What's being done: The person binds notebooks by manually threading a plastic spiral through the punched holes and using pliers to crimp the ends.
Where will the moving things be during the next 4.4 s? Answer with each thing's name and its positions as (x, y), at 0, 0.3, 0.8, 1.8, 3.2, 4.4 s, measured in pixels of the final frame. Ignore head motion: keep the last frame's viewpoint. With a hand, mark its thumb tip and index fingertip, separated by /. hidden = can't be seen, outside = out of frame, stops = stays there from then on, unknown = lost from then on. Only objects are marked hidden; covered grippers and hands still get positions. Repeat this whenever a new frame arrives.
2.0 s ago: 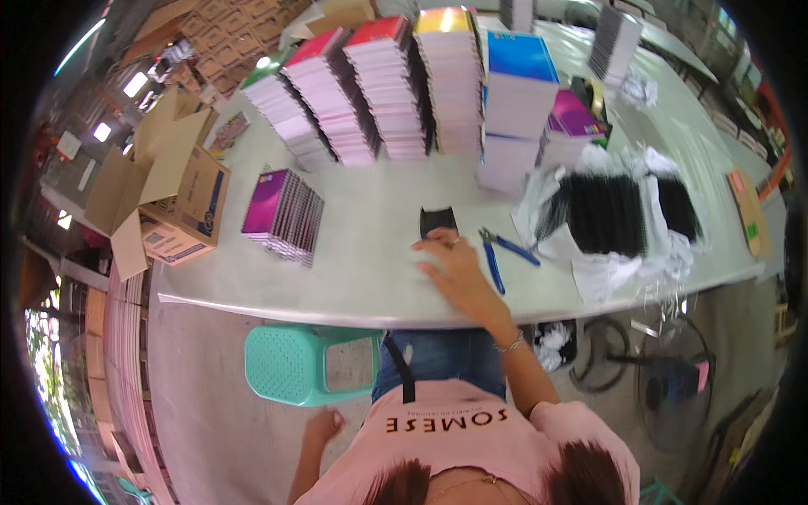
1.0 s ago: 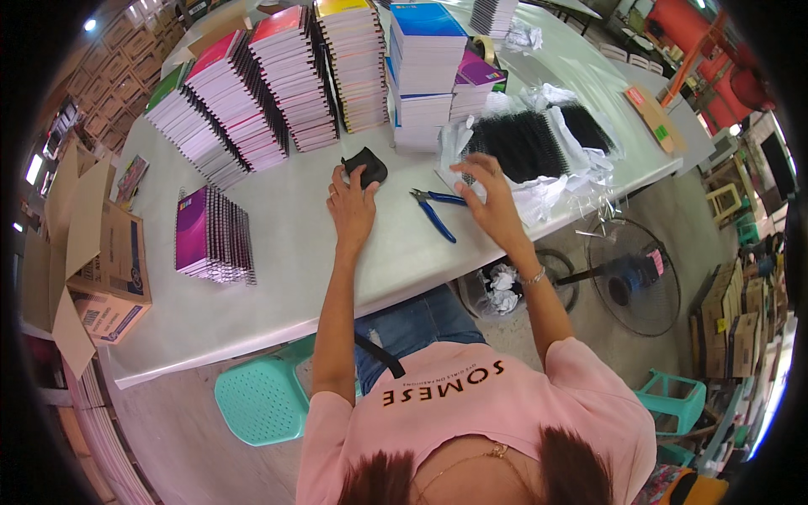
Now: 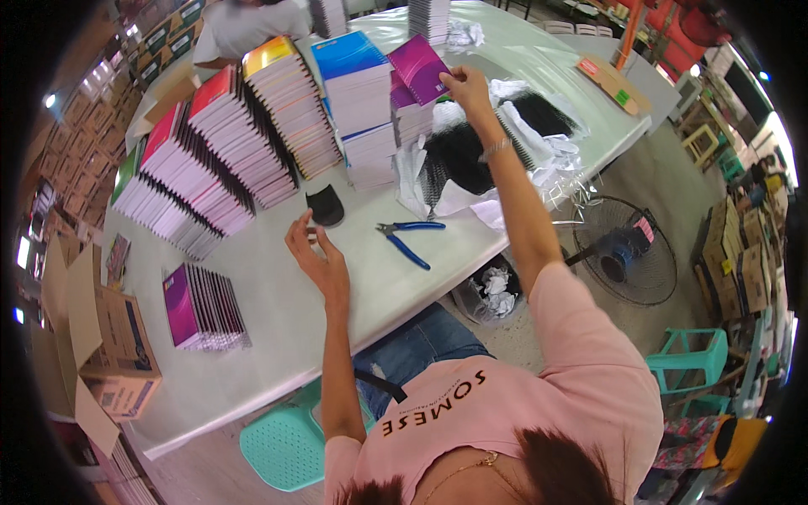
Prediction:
purple notebook: (420, 68) (407, 142) (332, 262) (307, 313) stops
black plastic spiral coil: hidden hidden hidden (492, 60) (351, 270) (370, 260)
left hand: (323, 231)/(307, 212) (378, 207)/(350, 179) (304, 277)/(303, 264) (348, 295)/(315, 299) (338, 287)/(321, 285) (320, 294)/(288, 298)
right hand: (439, 72)/(443, 78) (432, 166)/(439, 172) (483, 99)/(481, 97) (503, 75)/(499, 71) (348, 277)/(344, 268) (330, 285)/(329, 275)

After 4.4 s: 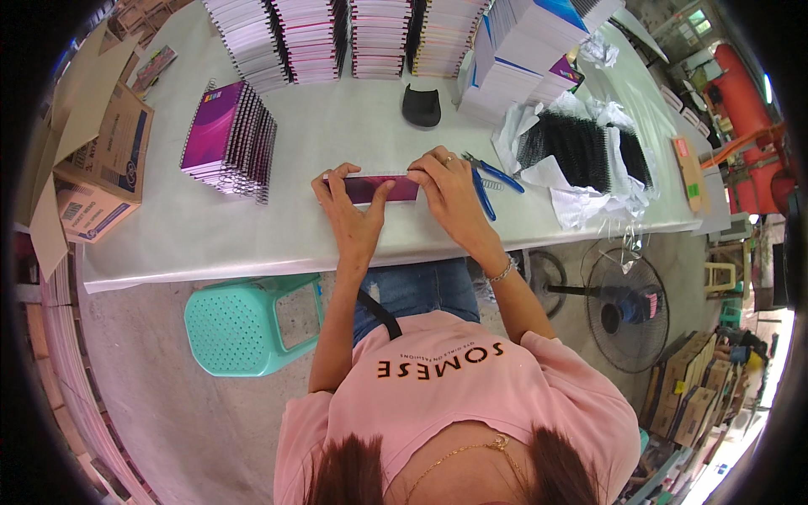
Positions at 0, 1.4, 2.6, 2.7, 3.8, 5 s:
black curved rubber pad: (422, 106) (427, 107) (457, 190) (439, 201) (419, 184) (421, 138)
purple notebook: (372, 189) (386, 193) (388, 202) (387, 203) (383, 203) (395, 191)
black plastic spiral coil: (465, 181) (445, 185) (453, 220) (449, 224) (428, 212) (404, 180)
left hand: (386, 184)/(352, 169) (398, 200)/(366, 175) (401, 209)/(368, 180) (400, 210)/(367, 181) (405, 216)/(354, 160) (391, 192)/(360, 164)
right hand: (409, 180)/(414, 170) (426, 136)/(429, 107) (480, 205)/(460, 194) (467, 220)/(451, 204) (446, 216)/(443, 197) (429, 162)/(438, 128)

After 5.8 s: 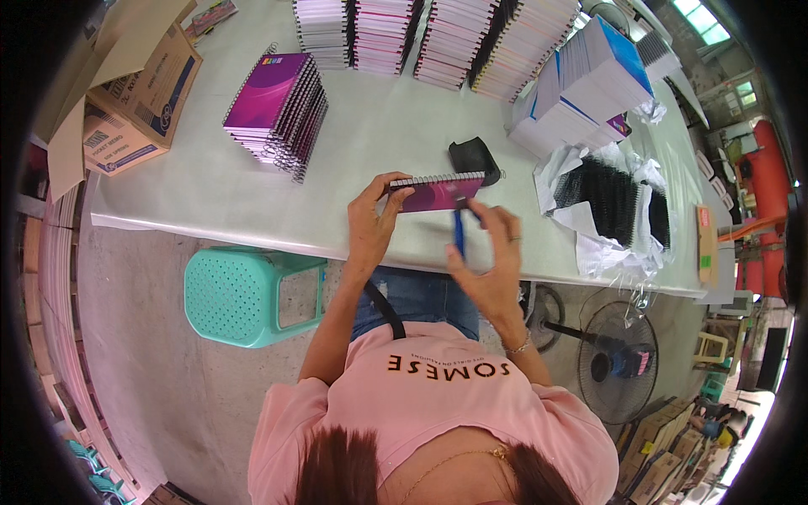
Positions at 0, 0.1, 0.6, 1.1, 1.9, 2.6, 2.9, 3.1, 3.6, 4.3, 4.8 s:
blue-handled pliers: (461, 226) (429, 231) (405, 239) (460, 249) (526, 202) (532, 206) stops
purple notebook: (436, 193) (438, 192) (430, 194) (446, 192) (269, 80) stops
purple notebook: (619, 125) (619, 125) (619, 125) (619, 125) (619, 125) (619, 125) (607, 117) (612, 115) (615, 115) (509, 186) (424, 212)
black plastic spiral coil: (443, 178) (443, 176) (431, 179) (441, 183) (243, 63) (247, 72) stops
left hand: (405, 187)/(404, 177) (405, 190)/(406, 178) (388, 205)/(397, 186) (394, 208)/(402, 187) (231, 91)/(221, 99) (225, 116)/(193, 120) (224, 137)/(194, 135) (252, 139)/(229, 131) (514, 164)/(511, 152) (498, 182)/(506, 170) (421, 214)/(436, 202)
right hand: (453, 251)/(474, 204) (428, 261)/(442, 210) (407, 261)/(418, 215) (463, 228)/(431, 241) (513, 214)/(525, 192) (643, 134)/(645, 131) (602, 111)/(602, 123) (612, 113)/(607, 124) (623, 120)/(624, 126) (637, 188)/(642, 184) (632, 197)/(639, 196)

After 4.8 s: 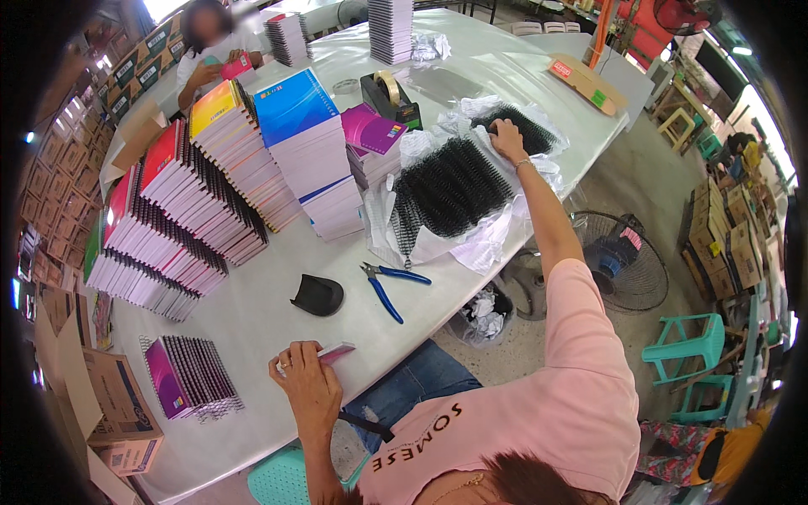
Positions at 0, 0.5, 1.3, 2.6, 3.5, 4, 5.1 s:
purple notebook: (326, 357) (323, 356) (313, 352) stops
black plastic spiral coil: hidden (482, 103) (368, 309) (366, 319) (367, 324) stops
left hand: (319, 368)/(319, 351) (318, 361)/(317, 348) (347, 333)/(319, 335) (349, 339)/(323, 339) (342, 341)/(319, 336) stops
right hand: (485, 136)/(490, 127) (492, 105)/(491, 102) (357, 320)/(345, 309) (355, 335)/(346, 326) (337, 340)/(331, 328) stops

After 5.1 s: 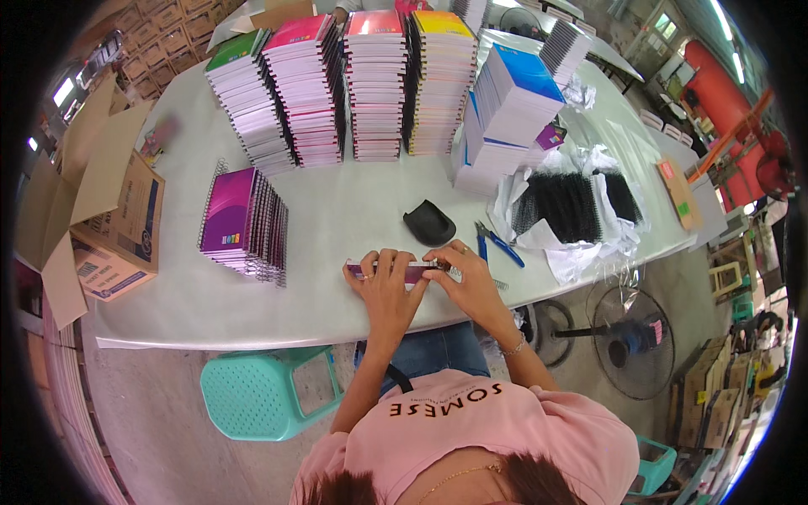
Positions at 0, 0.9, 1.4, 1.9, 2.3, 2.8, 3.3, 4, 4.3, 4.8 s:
black curved rubber pad: (429, 223) (429, 223) (429, 223) (429, 225) (422, 237) (433, 252) (448, 269) (426, 266) (420, 289) (402, 271)
black plastic spiral coil: (471, 273) (461, 281) (456, 286) (447, 295) (454, 290) (441, 287) (461, 289) (441, 293) (472, 310) (434, 294)
left hand: (424, 276)/(410, 261) (408, 278)/(387, 252) (407, 281)/(368, 262) (399, 282)/(354, 260) (406, 286)/(357, 254) (406, 282)/(364, 251) (412, 284)/(361, 239) (411, 290)/(358, 234) stops
right hand: (428, 273)/(428, 257) (421, 279)/(420, 266) (426, 284)/(424, 268) (446, 256)/(432, 230) (434, 258)/(420, 234) (438, 286)/(434, 256) (465, 282)/(448, 270) (456, 288)/(442, 268) (447, 305)/(435, 283) (430, 300)/(415, 280)

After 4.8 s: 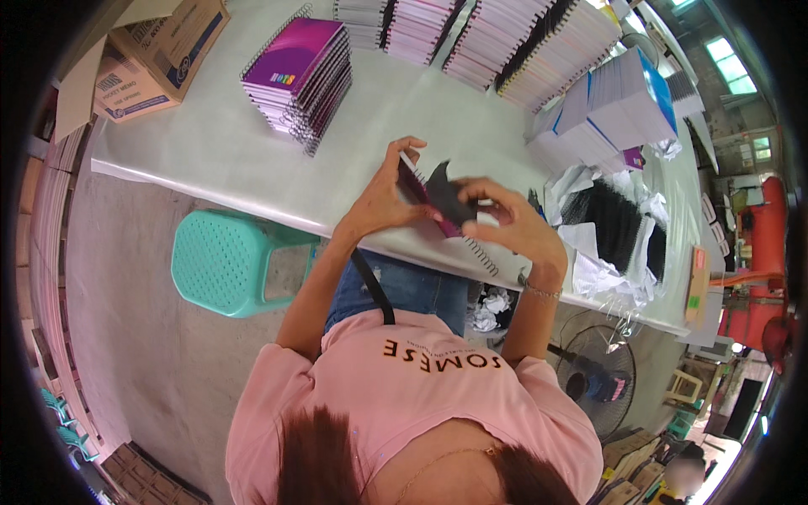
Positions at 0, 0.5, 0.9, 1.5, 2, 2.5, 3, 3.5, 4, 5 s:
black curved rubber pad: (448, 194) (448, 183) (499, 154) stops
blue-handled pliers: (534, 203) (534, 203) (534, 203) (527, 223) (441, 219) (451, 214) (461, 219) (523, 213) (546, 226) (546, 226)
purple notebook: (423, 197) (428, 197) (452, 190) (456, 192) (462, 191) (460, 182) (453, 179) (453, 192) (449, 214) (456, 189)
black plastic spiral coil: (462, 235) (450, 216) (464, 181) (472, 185) (475, 180) (470, 172) (464, 162) (470, 163) (460, 214) (476, 181)
left hand: (438, 218)/(419, 144) (442, 221)/(425, 147) (439, 186)/(422, 158) (433, 183)/(431, 170) (430, 184)/(431, 170) (433, 183)/(426, 177) (426, 175)/(423, 168) (422, 170)/(419, 173) (431, 217)/(440, 202) (437, 179)/(440, 170)
right hand: (462, 238)/(455, 211) (458, 217)/(452, 189) (508, 198)/(530, 173) (503, 238)/(530, 206) (424, 247)/(445, 201) (437, 246)/(452, 201) (442, 245)/(463, 200) (506, 229)/(527, 203) (451, 224)/(458, 202) (474, 198)/(477, 167)

